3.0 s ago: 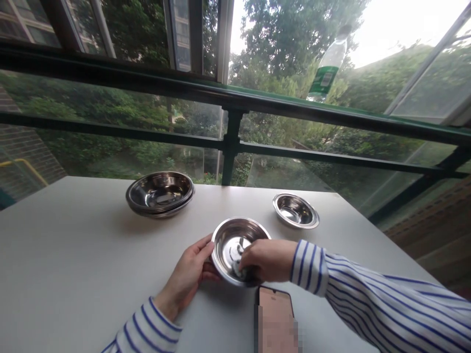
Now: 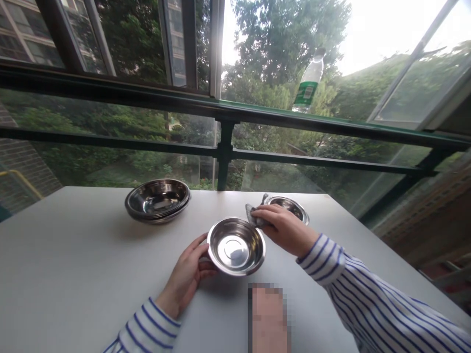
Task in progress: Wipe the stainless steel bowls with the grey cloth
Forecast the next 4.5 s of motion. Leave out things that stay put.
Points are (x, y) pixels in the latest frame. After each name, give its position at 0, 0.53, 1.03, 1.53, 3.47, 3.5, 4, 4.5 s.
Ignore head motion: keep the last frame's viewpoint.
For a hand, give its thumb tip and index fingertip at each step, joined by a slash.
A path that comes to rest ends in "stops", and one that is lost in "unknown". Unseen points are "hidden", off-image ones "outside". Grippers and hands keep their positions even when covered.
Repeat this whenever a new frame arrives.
stainless steel bowl: (236, 247) (234, 237) (234, 235) (240, 234) (248, 224) (247, 225) (253, 229) (253, 229)
grey cloth: (255, 215) (282, 256) (284, 265) (283, 276) (287, 277) stops
left hand: (212, 245)/(212, 234) (208, 240)/(209, 229) (209, 241)/(211, 231) (214, 240)/(215, 230) (217, 219)/(220, 216) (217, 218)/(220, 216) (215, 212)/(216, 212) (245, 199)/(244, 203)
right hand: (262, 224)/(249, 217) (285, 253)/(274, 243) (297, 257)/(284, 241) (284, 262)/(273, 255) unknown

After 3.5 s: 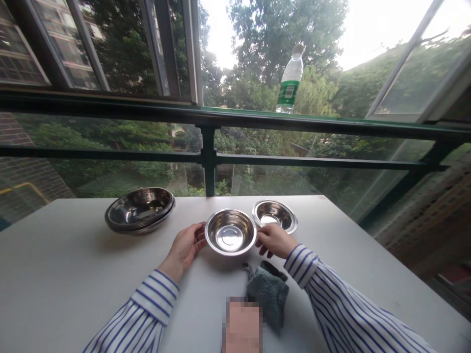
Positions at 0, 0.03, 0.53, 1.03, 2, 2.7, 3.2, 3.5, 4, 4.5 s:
wide-rimmed stainless steel bowl: (274, 216) (274, 216) (274, 216) (274, 216) (270, 220) (272, 205) (251, 210) (239, 216) (230, 227) (232, 233)
left hand: (203, 226)/(206, 224) (203, 226)/(206, 224) (201, 219)/(202, 220) (230, 205)/(230, 209) unknown

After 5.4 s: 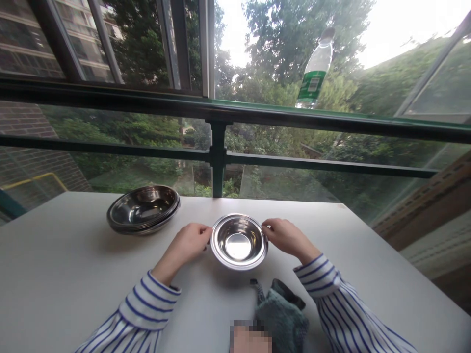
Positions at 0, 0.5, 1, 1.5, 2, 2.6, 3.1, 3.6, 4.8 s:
wide-rimmed stainless steel bowl: (238, 241) (239, 241) (245, 239) (280, 227) (289, 227) (297, 228) stops
left hand: (215, 231)/(212, 246) (217, 231)/(216, 244) (225, 230)/(225, 240) (255, 221)/(260, 229) (263, 221)/(269, 226) (226, 225)/(227, 234) (162, 238)/(167, 244) (137, 240)/(142, 228) (132, 210)/(136, 209)
right hand: (264, 228)/(262, 236) (264, 231)/(261, 236) (266, 231)/(267, 239) (304, 224)/(296, 229) (306, 221)/(304, 224) (304, 215)/(296, 211) (244, 221)/(240, 228) (179, 222)/(185, 230) (155, 225)/(159, 226)

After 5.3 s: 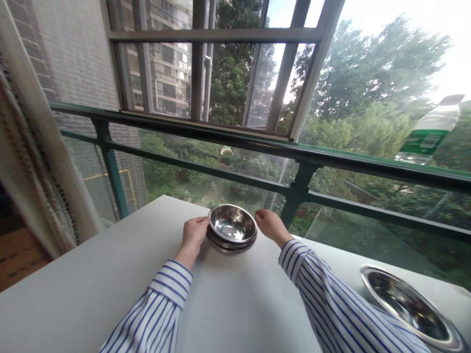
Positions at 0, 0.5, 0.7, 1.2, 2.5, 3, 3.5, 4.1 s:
stainless steel bowl: (233, 224) (235, 217) (236, 212) (266, 224) (310, 295) (375, 349) stops
grey cloth: outside outside outside outside outside (384, 338) (336, 282) (355, 321)
left hand: (210, 215)/(208, 214) (214, 215)/(213, 213) (213, 213)/(212, 209) (231, 221)/(231, 215) (270, 271)/(267, 266) outside/(370, 293) (333, 255)/(332, 261) (368, 304)/(335, 261)

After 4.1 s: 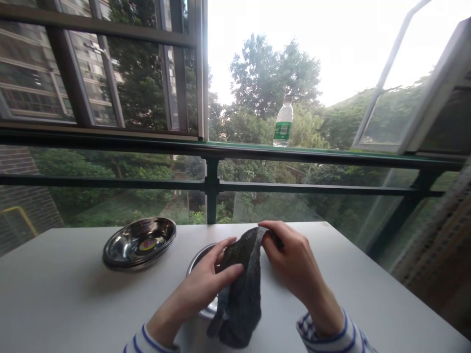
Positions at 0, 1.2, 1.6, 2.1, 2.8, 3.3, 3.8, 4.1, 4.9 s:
grey cloth: (239, 284) (231, 280) (239, 277) (238, 276) (248, 271) (256, 294) (235, 288) (237, 254) (233, 255)
left hand: (242, 266)/(237, 240) (223, 244)/(230, 250) (228, 263)/(227, 237) (218, 270)/(223, 258) (199, 257)/(202, 252) (238, 271)/(240, 237) (234, 260)/(234, 247) (230, 261)/(228, 237) (230, 247)/(234, 238)
right hand: (264, 234)/(256, 227) (248, 270)/(237, 234) (251, 263)/(236, 251) (259, 251)/(249, 247) (273, 238)/(265, 232) (255, 249)/(245, 243) (245, 254)/(239, 250) (251, 241)/(251, 239) (242, 241)/(240, 232)

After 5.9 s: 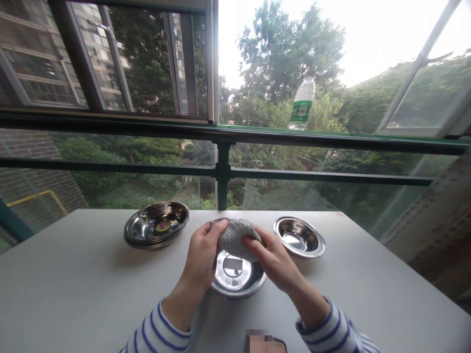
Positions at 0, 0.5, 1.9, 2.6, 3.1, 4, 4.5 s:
stainless steel bowl: (237, 270) (237, 270) (237, 256) (240, 259) (237, 258) (235, 264) (230, 261)
grey cloth: (238, 238) (249, 240) (222, 290) (236, 290) (227, 287) (233, 297) (229, 291)
left hand: (229, 219)/(231, 223) (209, 220)/(204, 220) (211, 272)/(215, 253) (212, 267)/(212, 248) (212, 262)/(211, 245) (211, 262)/(214, 245) (208, 261)/(212, 244)
right hand: (243, 238)/(235, 233) (254, 237)/(251, 234) (232, 305)/(223, 283) (240, 301)/(233, 290) (232, 301)/(228, 292) (237, 309)/(228, 295) (230, 307)/(224, 290)

